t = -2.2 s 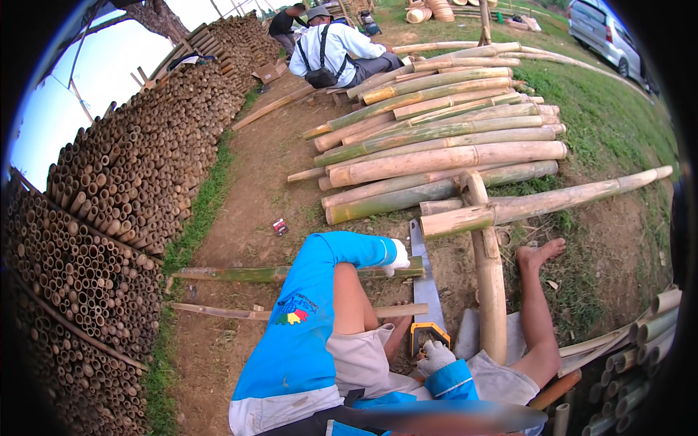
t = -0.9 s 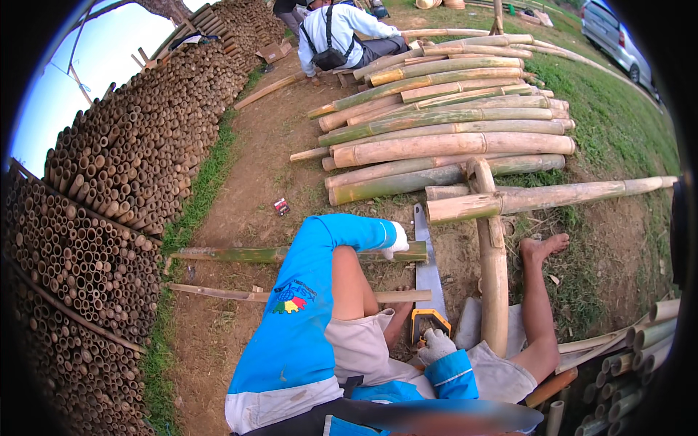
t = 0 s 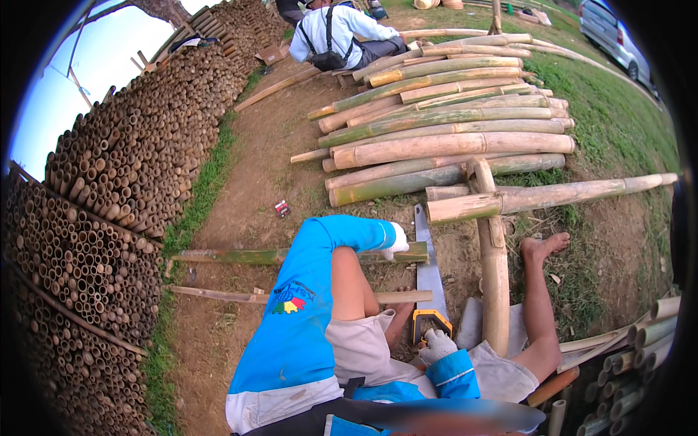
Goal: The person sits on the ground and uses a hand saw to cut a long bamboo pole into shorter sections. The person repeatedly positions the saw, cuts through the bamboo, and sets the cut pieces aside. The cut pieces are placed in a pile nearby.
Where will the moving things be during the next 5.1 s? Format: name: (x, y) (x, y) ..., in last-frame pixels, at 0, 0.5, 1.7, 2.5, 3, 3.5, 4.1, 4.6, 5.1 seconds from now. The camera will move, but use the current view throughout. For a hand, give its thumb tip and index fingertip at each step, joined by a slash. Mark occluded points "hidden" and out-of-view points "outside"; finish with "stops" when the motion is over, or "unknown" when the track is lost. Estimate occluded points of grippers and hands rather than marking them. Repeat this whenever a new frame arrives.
left hand: (388, 258)/(398, 250) (386, 258)/(397, 250) (386, 255)/(397, 248) (385, 254)/(396, 246) (385, 253)/(395, 245) (377, 232)/(378, 219) (278, 317)/(261, 309) (309, 349)/(297, 348) (336, 370)/(309, 354)
right hand: (420, 347)/(427, 339) (420, 346)/(427, 339) (420, 346)/(427, 339) (419, 346)/(427, 339) (420, 346)/(427, 339) (421, 349)/(428, 338) (423, 353)/(430, 340) (455, 337)/(456, 323) (512, 345)/(515, 325)

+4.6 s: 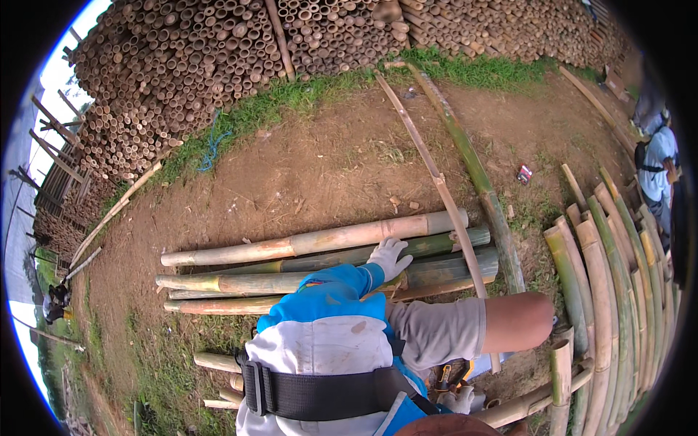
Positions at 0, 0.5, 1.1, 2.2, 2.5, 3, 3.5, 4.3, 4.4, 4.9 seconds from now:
left hand: (410, 260)/(404, 245) (397, 294)/(404, 260) (396, 293)/(402, 258) (396, 291)/(401, 258) (394, 291)/(398, 257) (390, 290)/(396, 256) (391, 288)/(393, 256) (389, 293)/(393, 259) (393, 292)/(397, 258) (401, 292)/(407, 259)
right hand: (449, 393)/(461, 389) outside outside (483, 407)/(504, 382) (491, 387)/(510, 360) (511, 367)/(526, 344) (520, 348)/(530, 329) (521, 352)/(532, 341) (525, 350)/(536, 339) (546, 349)/(543, 326)

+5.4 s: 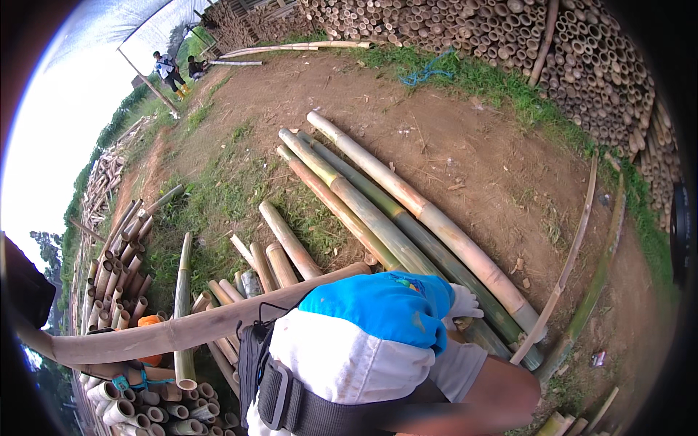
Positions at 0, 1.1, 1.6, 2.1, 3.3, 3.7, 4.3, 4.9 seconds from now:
left hand: (450, 328)/(480, 313) (450, 330)/(479, 315) (451, 331)/(479, 314) (451, 330)/(478, 314) (452, 331)/(479, 313) (457, 327)/(478, 314) (450, 319)/(475, 313) (452, 294)/(467, 292)
right hand: outside outside outside outside/(559, 434) (545, 420)/(553, 416) (546, 417)/(552, 414) outside outside

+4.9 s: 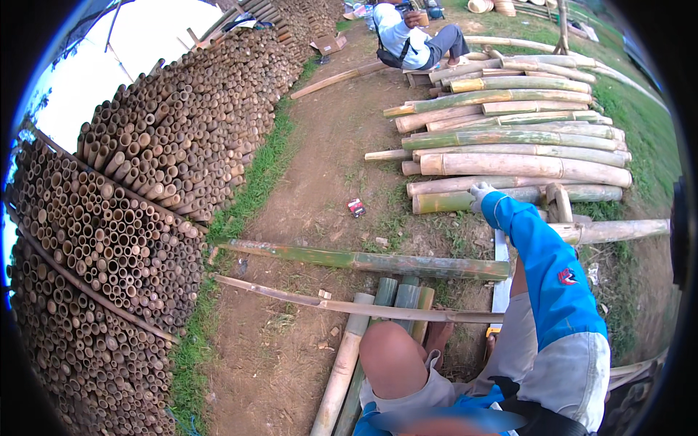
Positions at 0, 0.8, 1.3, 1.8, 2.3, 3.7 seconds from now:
left hand: (381, 382)/(373, 370) (404, 377)/(378, 360) stops
right hand: (472, 208)/(470, 190) (448, 220)/(435, 211) (442, 229)/(430, 222) (437, 228)/(426, 222) (435, 228)/(425, 222) (433, 222)/(427, 219)

